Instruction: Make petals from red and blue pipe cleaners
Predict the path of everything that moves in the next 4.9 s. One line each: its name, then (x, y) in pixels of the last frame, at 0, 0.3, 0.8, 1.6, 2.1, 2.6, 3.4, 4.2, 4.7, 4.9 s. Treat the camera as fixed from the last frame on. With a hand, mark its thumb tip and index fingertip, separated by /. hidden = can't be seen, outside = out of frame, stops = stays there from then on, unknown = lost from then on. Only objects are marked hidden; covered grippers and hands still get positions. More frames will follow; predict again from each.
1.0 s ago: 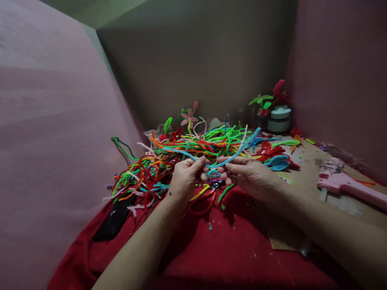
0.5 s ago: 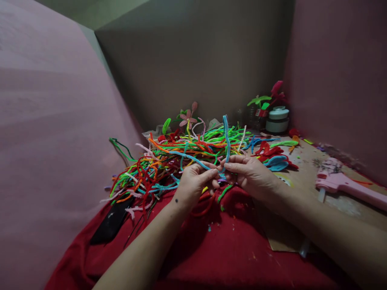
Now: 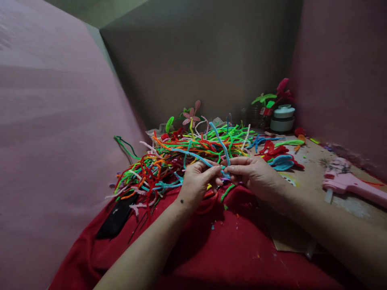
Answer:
light blue pipe cleaner: (223, 169) (218, 164) (216, 162) (215, 161) (213, 161) (220, 165) (223, 168) (226, 168) stops
right hand: (282, 168)/(278, 164) (279, 175)/(274, 171) (279, 172)/(277, 177) (280, 175)/(286, 175) (278, 178)/(278, 172) (276, 177)/(279, 182) (279, 175)/(280, 184) (278, 173)/(280, 180) (282, 173)/(285, 178) (281, 175)/(284, 180)

